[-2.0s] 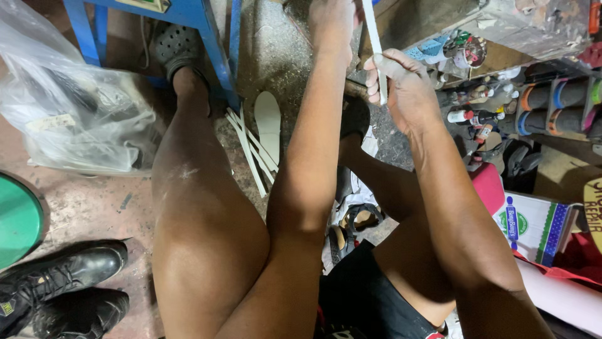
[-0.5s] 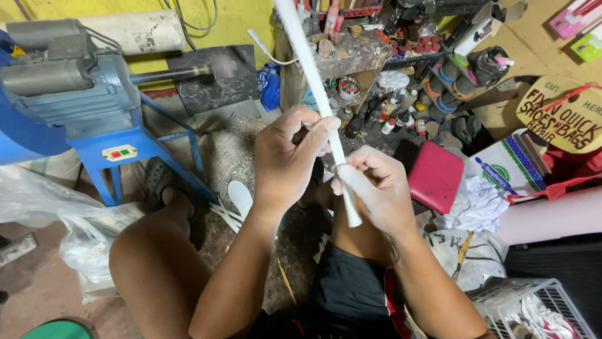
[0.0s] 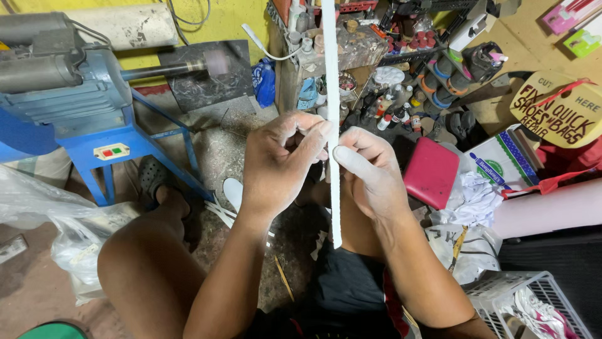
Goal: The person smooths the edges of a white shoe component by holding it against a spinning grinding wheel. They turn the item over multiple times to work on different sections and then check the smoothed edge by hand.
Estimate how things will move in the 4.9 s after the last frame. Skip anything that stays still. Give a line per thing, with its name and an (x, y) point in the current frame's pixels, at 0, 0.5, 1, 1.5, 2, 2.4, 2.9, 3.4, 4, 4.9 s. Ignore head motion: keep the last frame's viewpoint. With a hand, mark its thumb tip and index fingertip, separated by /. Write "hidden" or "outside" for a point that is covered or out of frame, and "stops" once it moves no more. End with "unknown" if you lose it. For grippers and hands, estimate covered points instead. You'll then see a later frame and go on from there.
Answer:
long white flexible strip: (333, 104) (355, 120) (378, 124) (377, 136) (346, 136) (314, 124) (266, 106) (223, 104) (219, 94) (215, 90)
left hand: (326, 130)/(329, 130) (342, 140)/(329, 136) (348, 142)/(341, 139) (341, 144)/(338, 143) (326, 155)/(321, 147) (297, 143)/(297, 115) (258, 109)/(266, 111) (222, 104)/(225, 106) (213, 96)/(213, 99) (208, 91)/(213, 95)
right hand: (341, 152)/(336, 154) (359, 141)/(352, 122) (362, 133)/(366, 124) (370, 143)/(370, 133) (355, 139)/(350, 134) (336, 118)/(333, 116) (287, 103)/(281, 106) (238, 97)/(237, 103) (233, 92)/(231, 95) (236, 87)/(232, 90)

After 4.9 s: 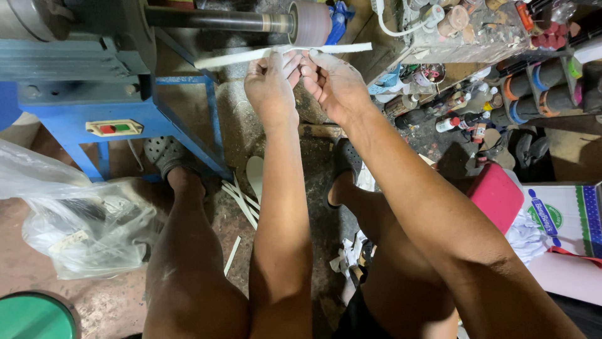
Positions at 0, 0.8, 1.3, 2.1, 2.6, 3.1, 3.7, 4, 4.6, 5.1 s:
left hand: (274, 49)/(278, 55) (283, 53)/(272, 55) (286, 52)/(289, 59) (285, 52)/(270, 45) (295, 53)/(275, 42) (275, 51)/(286, 52) (279, 51)/(289, 55) (279, 54)/(280, 57) (286, 52)/(279, 49) (288, 51)/(288, 55)

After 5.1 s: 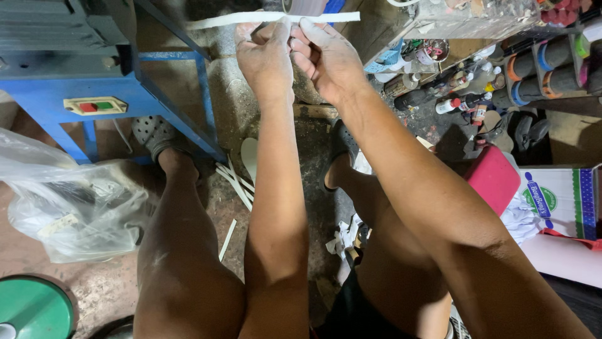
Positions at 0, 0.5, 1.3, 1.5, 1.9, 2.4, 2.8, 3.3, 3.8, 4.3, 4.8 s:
long white flexible strip: (272, 17) (274, 22) (261, 20) (263, 20) (275, 26) (262, 17) (260, 23) (255, 26) (273, 27) (274, 22) (274, 21)
left hand: (284, 23)/(284, 29) (291, 26)/(271, 16) (281, 25)/(263, 13) (285, 23)/(268, 9) (289, 32)/(287, 36) (272, 20)/(274, 26) (269, 26)/(273, 34) (264, 30)/(266, 34) (270, 29)/(273, 32) (270, 28)/(272, 37) (278, 27)/(281, 35)
right hand: (308, 22)/(305, 26) (317, 27)/(314, 28) (305, 26)/(302, 27) (308, 25)/(305, 27) (307, 30)/(305, 34) (305, 24)/(300, 27) (311, 27)/(307, 29) (304, 28)/(299, 29) (326, 26)/(321, 31) (299, 29)/(294, 31) (298, 28)/(295, 30)

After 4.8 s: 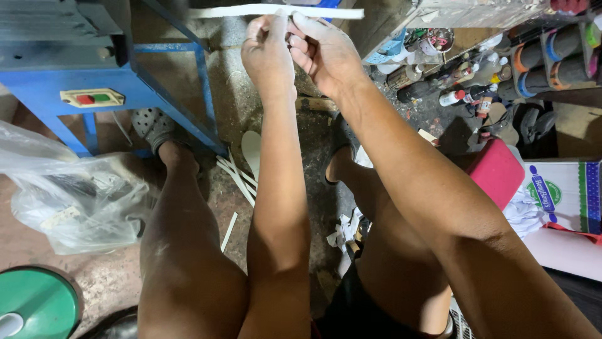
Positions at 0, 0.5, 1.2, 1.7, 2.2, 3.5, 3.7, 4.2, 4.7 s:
long white flexible strip: (276, 9) (278, 7) (286, 7) (302, 12) (305, 9) (304, 9) (317, 11) (329, 9) (325, 12)
left hand: (279, 16)/(282, 24) (271, 13)/(275, 12) (282, 14)/(285, 10) (284, 15)/(289, 18) (279, 14)/(284, 11) (292, 15)/(295, 15) (278, 13)/(285, 17) (289, 12)/(294, 9) (281, 9)/(286, 13)
right hand: (301, 16)/(297, 18) (305, 13)/(302, 17) (310, 14)/(304, 18) (314, 17)/(312, 22) (315, 12)/(313, 19) (313, 14)/(310, 20) (313, 14)/(311, 18) (326, 11)/(325, 15) (317, 11)/(316, 19)

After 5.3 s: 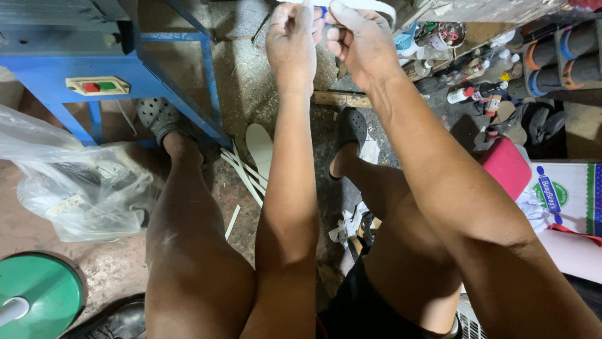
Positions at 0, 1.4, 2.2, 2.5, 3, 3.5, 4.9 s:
long white flexible strip: (329, 2) (338, 6) (358, 8) (379, 11) (403, 15) hidden (206, 258)
left hand: (306, 4)/(311, 12) (298, 5)/(301, 2) (293, 1)/(300, 11) (296, 1)/(302, 1) (305, 9)/(308, 3) (287, 64)/(282, 57) (187, 279)/(185, 282)
right hand: (338, 3)/(333, 12) (349, 9)/(345, 17) (349, 7)/(345, 16) (349, 7)/(345, 17) (356, 9)/(353, 16) (297, 40)/(295, 43) (320, 168)/(315, 167)

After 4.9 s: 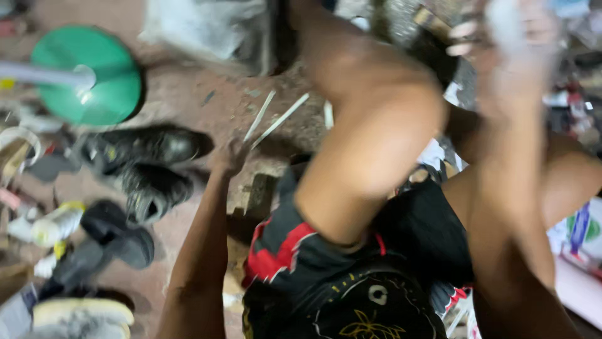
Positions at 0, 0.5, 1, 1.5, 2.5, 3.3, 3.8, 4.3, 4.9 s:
long white flexible strip: (259, 117) (263, 141) hidden hidden hidden hidden hidden hidden hidden
long white flexible strip: hidden (331, 82) (343, 80) outside outside outside outside outside outside
left hand: (239, 123)/(235, 127) (230, 126)/(227, 131) (235, 137)/(235, 143) (272, 78)/(273, 73) outside outside outside outside outside
right hand: (480, 15)/(469, 18) (358, 118)/(359, 117) (353, 110)/(355, 111) (496, 75)/(498, 77) outside outside outside (599, 36)/(576, 45) outside

